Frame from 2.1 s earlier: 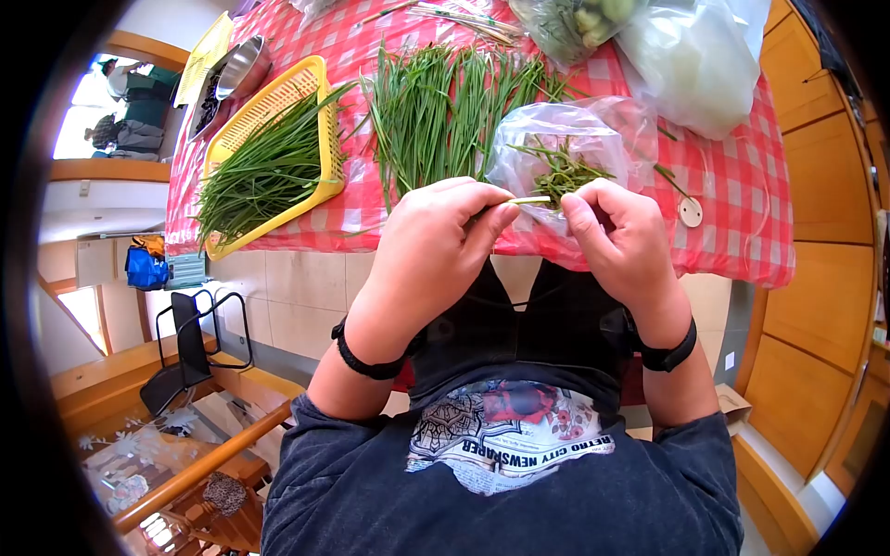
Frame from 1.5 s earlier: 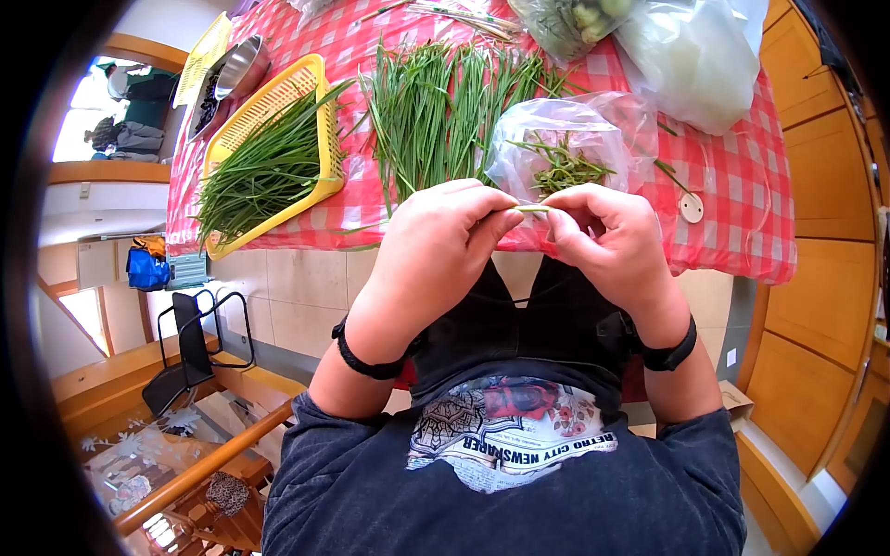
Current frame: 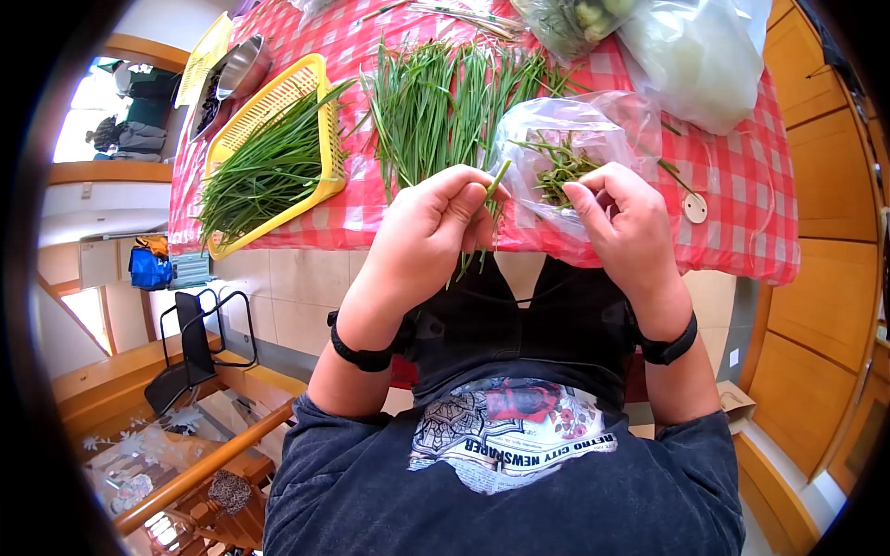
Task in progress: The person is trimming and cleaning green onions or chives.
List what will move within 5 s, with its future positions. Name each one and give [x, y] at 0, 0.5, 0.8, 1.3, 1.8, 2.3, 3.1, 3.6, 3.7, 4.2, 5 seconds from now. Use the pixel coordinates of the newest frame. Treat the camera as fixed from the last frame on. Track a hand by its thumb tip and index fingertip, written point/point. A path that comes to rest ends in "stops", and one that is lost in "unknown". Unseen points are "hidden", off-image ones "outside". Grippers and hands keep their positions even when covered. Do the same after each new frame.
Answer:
green chive stalk: [495, 183] [508, 206] [517, 216] [536, 209] [540, 211] [537, 212] [537, 206] [542, 222] [541, 223] [535, 223] [517, 219]
left hand: [483, 181]/[501, 193] [493, 198]/[498, 203] [496, 207]/[502, 206] [517, 212]/[517, 204] [517, 216]/[521, 206] [514, 221]/[522, 211] [518, 213]/[521, 205] [525, 222]/[528, 213] [526, 221]/[529, 210] [521, 227]/[516, 219] [518, 229]/[520, 211]
right hand: [573, 185]/[579, 180] [578, 198]/[586, 207] [579, 191]/[579, 151] [573, 199]/[591, 208] [585, 197]/[590, 205] [587, 194]/[580, 185] [576, 203]/[580, 163] [552, 227]/[555, 211] [550, 223]/[556, 211] [559, 222]/[560, 209] [542, 227]/[543, 210]

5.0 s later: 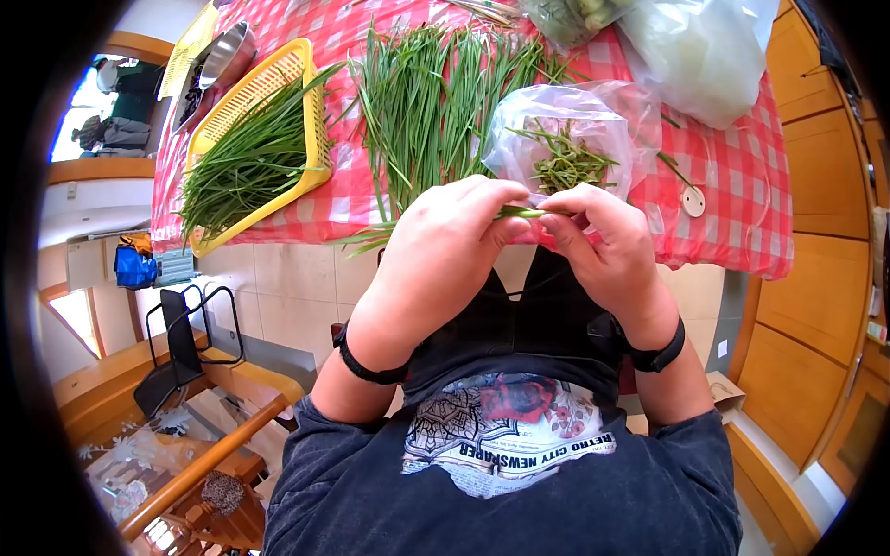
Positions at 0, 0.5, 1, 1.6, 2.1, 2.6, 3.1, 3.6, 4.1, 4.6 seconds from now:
green chive stalk: [517, 211] [527, 216] [532, 227] [526, 220] [527, 221] [516, 218] [494, 206] [484, 196] [491, 204] [489, 214]
left hand: [518, 222]/[520, 203] [515, 220]/[518, 202] [516, 232]/[521, 216] [502, 227]/[507, 211] [504, 227]/[510, 210] [497, 221]/[504, 202] [469, 203]/[473, 189] [517, 240]/[495, 218] [514, 241]/[497, 220] [511, 255]/[511, 237]
right hand: [544, 220]/[545, 201] [556, 214]/[553, 205] [544, 222]/[538, 213] [593, 195]/[581, 210] [590, 216]/[574, 228] [550, 227]/[548, 205] [565, 212]/[565, 202] [567, 212]/[566, 202] [566, 219]/[562, 204] [578, 237]/[580, 224]

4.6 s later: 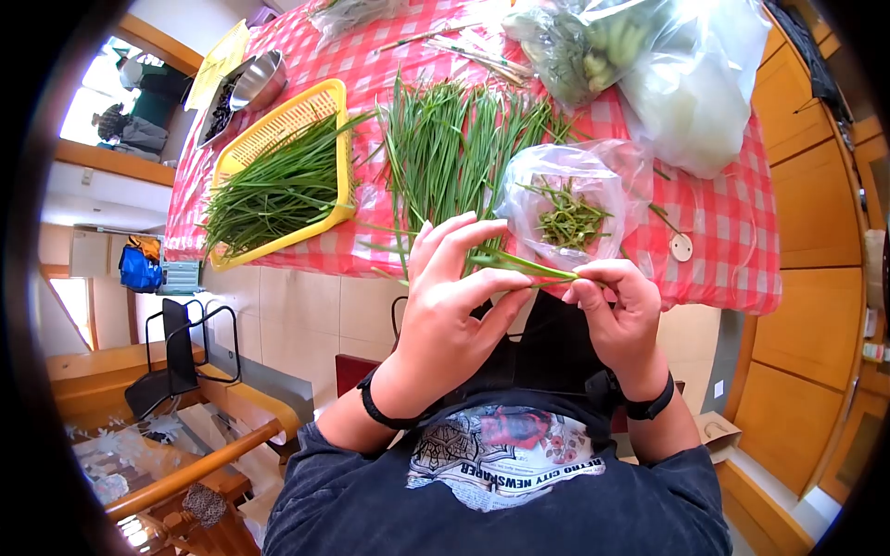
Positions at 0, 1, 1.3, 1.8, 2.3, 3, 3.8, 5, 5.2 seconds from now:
green chive stalk: [501, 259] [536, 149] [535, 156] [495, 173] [478, 192] [466, 209] [471, 204] [568, 205] [595, 189]
left hand: [517, 294]/[519, 278] [599, 264]/[593, 245] [596, 260]/[593, 232] [566, 247]/[546, 203] [557, 264]/[549, 248] [539, 272]/[538, 258] [530, 272]/[531, 260] [542, 291]/[542, 287] [537, 298]/[536, 291]
right hand: [575, 280]/[576, 269] [645, 205]/[638, 201] [641, 211]/[635, 207] [626, 237]/[619, 228] [606, 250]/[604, 235] [590, 265]/[591, 252] [568, 278]/[565, 261] [567, 264]/[559, 261] [580, 255]/[573, 250]

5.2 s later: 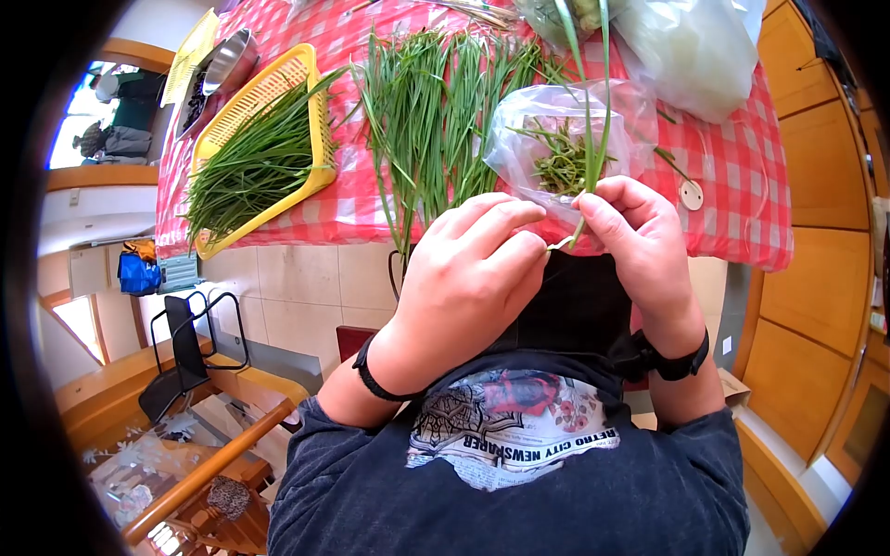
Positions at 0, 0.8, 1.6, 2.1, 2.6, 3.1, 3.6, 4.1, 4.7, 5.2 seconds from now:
green chive stalk: [595, 125] [616, 80] [521, 150] [542, 134] [515, 137] [487, 158] [484, 155] [482, 163] [624, 94] [623, 100]
single chive leaf: [556, 245] [454, 224] [602, 279] [588, 222] [588, 236] [581, 235] [579, 236] [582, 241] [636, 243] [629, 200]
left hand: [536, 252]/[534, 244] [446, 228]/[438, 219] [579, 215]/[592, 201] [568, 220]/[567, 203] [575, 240]/[576, 221] [562, 237]/[571, 217] [558, 240]/[569, 221] [566, 240]/[581, 221] [577, 158]/[577, 139] [625, 203]/[623, 178]
right hand: [583, 200]/[574, 196] [606, 200]/[598, 194] [603, 226]/[598, 212] [606, 228]/[598, 221] [595, 245]/[600, 243] [587, 240]/[587, 234] [585, 243]/[585, 233] [591, 248]/[596, 247] [641, 204]/[638, 203] [637, 200]/[619, 192]

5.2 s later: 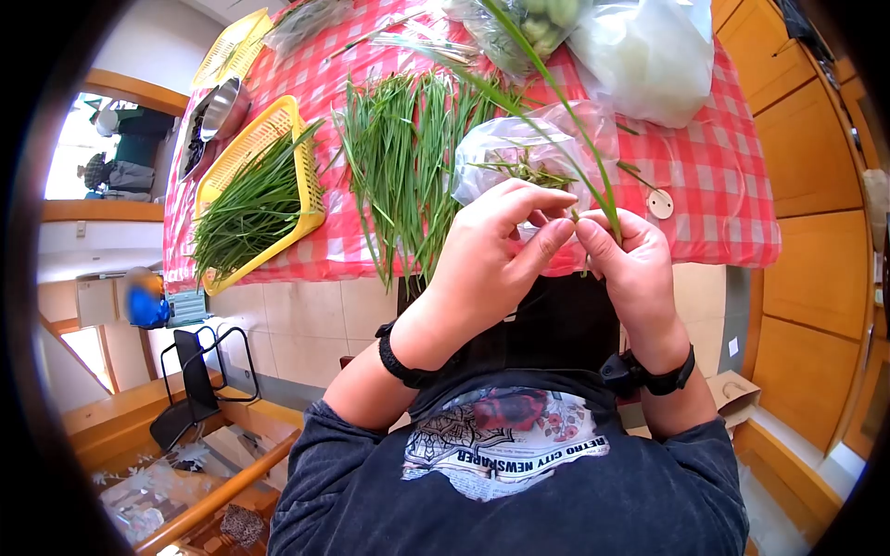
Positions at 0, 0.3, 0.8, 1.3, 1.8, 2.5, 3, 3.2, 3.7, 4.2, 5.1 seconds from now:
green chive stalk: [563, 125] [481, 137] [467, 132] [528, 121] [454, 138] [437, 176] [388, 210] [390, 219] [381, 246] [393, 257] [432, 212]
single chive leaf: [576, 220] [559, 238] [300, 220] [203, 234] hidden hidden hidden hidden hidden hidden hidden
left hand: [569, 224]/[567, 200] [546, 241]/[544, 230] [235, 221]/[248, 206] [200, 236]/[191, 236] [293, 235]/[298, 253] [510, 248]/[511, 221] [464, 238]/[492, 221] [436, 234]/[468, 224] [380, 241]/[418, 235] [317, 249]/[362, 231] [414, 304]/[412, 289]
right hand: [585, 219]/[570, 213] [553, 249]/[544, 236] [563, 236]/[559, 245] [570, 232]/[550, 235] [566, 232]/[543, 232] [546, 243]/[521, 238] [523, 280]/[514, 290] [530, 284]/[523, 294] [563, 285]/[553, 290] [588, 274]/[581, 280] [554, 252]/[535, 260]

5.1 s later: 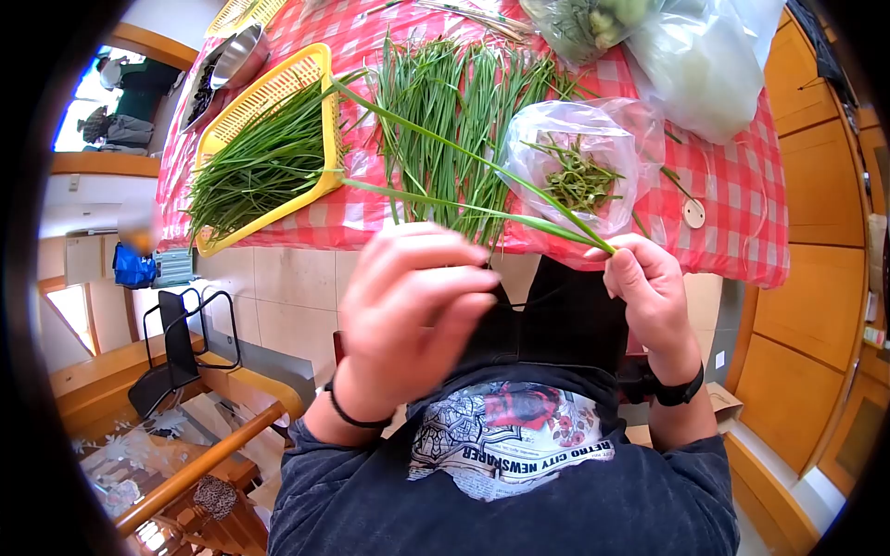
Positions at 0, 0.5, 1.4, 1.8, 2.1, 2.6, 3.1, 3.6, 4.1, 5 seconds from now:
green chive stalk: [487, 188] [558, 258] [554, 253] [548, 248] [547, 249] [547, 243] [551, 237] [555, 242] [554, 240] [566, 247]
left hand: [485, 289]/[481, 272] [541, 259]/[550, 245] [538, 260]/[543, 243] [534, 251]/[536, 238] [533, 249]/[532, 238] [531, 247]/[528, 234] [540, 242]/[537, 229] unknown
right hand: [614, 248]/[590, 253] [580, 253]/[554, 268] [559, 259]/[564, 247] [565, 250]/[554, 244] [567, 254]/[556, 244] [601, 231]/[592, 256] [576, 249]/[570, 223] [571, 246]/[562, 238] [570, 245]/[564, 235] [582, 247]/[582, 241]

